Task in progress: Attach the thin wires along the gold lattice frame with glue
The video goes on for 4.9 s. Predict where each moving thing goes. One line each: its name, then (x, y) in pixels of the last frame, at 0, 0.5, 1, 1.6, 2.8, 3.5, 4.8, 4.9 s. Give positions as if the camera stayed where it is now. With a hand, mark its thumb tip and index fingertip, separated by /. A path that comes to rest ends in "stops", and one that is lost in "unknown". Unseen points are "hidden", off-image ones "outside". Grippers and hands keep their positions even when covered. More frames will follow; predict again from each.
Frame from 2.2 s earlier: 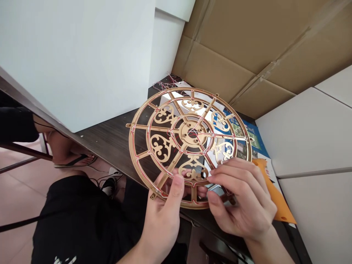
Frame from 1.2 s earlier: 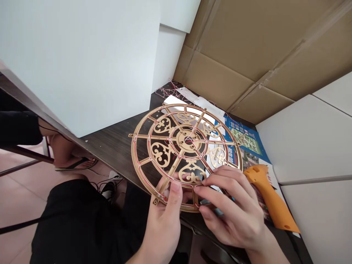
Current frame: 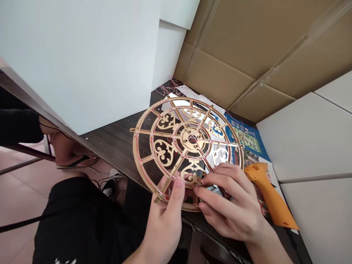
left hand: (180, 175)/(187, 167) (175, 175)/(184, 169) (179, 175)/(184, 166) (181, 176)/(182, 165) (181, 176)/(183, 166) (185, 173)/(187, 167) (182, 181)/(183, 171) (181, 184)/(183, 175)
right hand: (203, 198)/(197, 194) (203, 193)/(199, 190) (212, 190)/(208, 185) (207, 188)/(202, 186) (215, 187)/(209, 182) (223, 189)/(215, 183) (212, 196)/(205, 190) (215, 201)/(205, 191)

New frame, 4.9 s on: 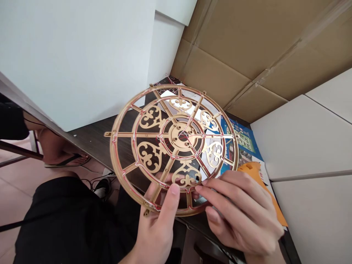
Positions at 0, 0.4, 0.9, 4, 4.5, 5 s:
round gold lattice frame with thin wires: (177, 142) (175, 140) (178, 142) (195, 129) (192, 128) (186, 131)
left hand: (174, 184)/(177, 175) (173, 188)/(176, 180) (177, 183)/(182, 181) (195, 157)/(187, 147) (194, 160)/(185, 155) (190, 161)/(188, 149)
right hand: (208, 202)/(198, 192) (215, 206)/(202, 192) (228, 197)/(213, 186) unknown

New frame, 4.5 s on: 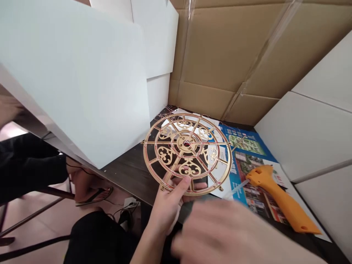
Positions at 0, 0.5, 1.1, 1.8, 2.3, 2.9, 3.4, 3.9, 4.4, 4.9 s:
round gold lattice frame with thin wires: (187, 149) (184, 152) (187, 153) (188, 154) (188, 155) (189, 156) (189, 154) (191, 155) (191, 152) (189, 150)
left hand: (193, 174)/(188, 171) (190, 175)/(189, 166) (190, 174)/(189, 162) (189, 177)/(188, 164) (191, 178)/(189, 163) (192, 179)/(188, 163) (192, 179)/(189, 165) (193, 181)/(192, 175) (193, 184)/(188, 175) (191, 188)/(186, 177)
right hand: (225, 186)/(225, 160) (205, 187)/(200, 179) (213, 185)/(206, 181) (210, 186)/(202, 182) (209, 188)/(201, 182) (209, 190)/(200, 184) (209, 190)/(200, 184) (205, 192)/(198, 186) (206, 194)/(198, 188) (207, 196)/(198, 190)

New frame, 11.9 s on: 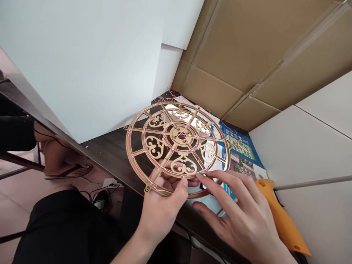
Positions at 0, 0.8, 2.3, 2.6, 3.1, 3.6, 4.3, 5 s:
left hand: (189, 177)/(182, 169) (187, 177)/(183, 169) (187, 179)/(184, 168) (187, 179)/(183, 170) (187, 179)/(183, 169) (188, 178)/(181, 171) (191, 183)/(187, 170) (209, 203)/(189, 168)
right hand: (198, 195)/(199, 177) (203, 185)/(195, 176) (196, 188)/(190, 178) (198, 184)/(196, 177) (200, 183)/(194, 179) (199, 183)/(204, 175) (197, 187)/(191, 181) (195, 191)/(187, 182)

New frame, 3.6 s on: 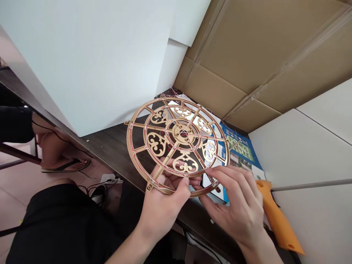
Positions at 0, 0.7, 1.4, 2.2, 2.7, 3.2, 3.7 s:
round gold lattice frame with thin wires: (179, 139) (180, 139) (179, 138) (187, 141) (191, 135) (195, 132) (206, 136)
left hand: (191, 175)/(184, 169) (195, 180)/(191, 167) (213, 200)/(193, 165) (210, 194)/(191, 170) (192, 168)/(191, 167) (198, 164)/(191, 164) (196, 163)/(191, 164)
right hand: (201, 181)/(207, 173) (200, 185)/(194, 179) (197, 189)/(190, 180) (200, 190)/(198, 183) (233, 160)/(249, 144) (233, 157)/(221, 147) (251, 154)/(224, 148)

